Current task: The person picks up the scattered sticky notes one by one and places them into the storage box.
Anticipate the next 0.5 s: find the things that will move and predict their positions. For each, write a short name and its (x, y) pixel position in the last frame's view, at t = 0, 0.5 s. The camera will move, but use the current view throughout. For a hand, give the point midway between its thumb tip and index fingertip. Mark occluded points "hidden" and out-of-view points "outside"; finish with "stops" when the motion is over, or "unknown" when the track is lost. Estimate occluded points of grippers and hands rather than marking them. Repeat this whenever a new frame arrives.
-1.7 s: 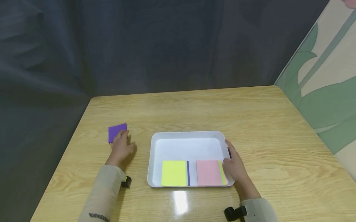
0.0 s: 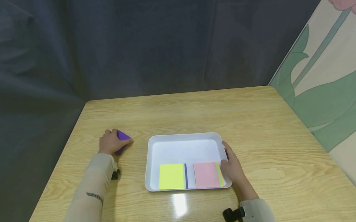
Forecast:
purple sticky note pad: (120, 141) (135, 136)
left hand: (128, 136) (145, 130)

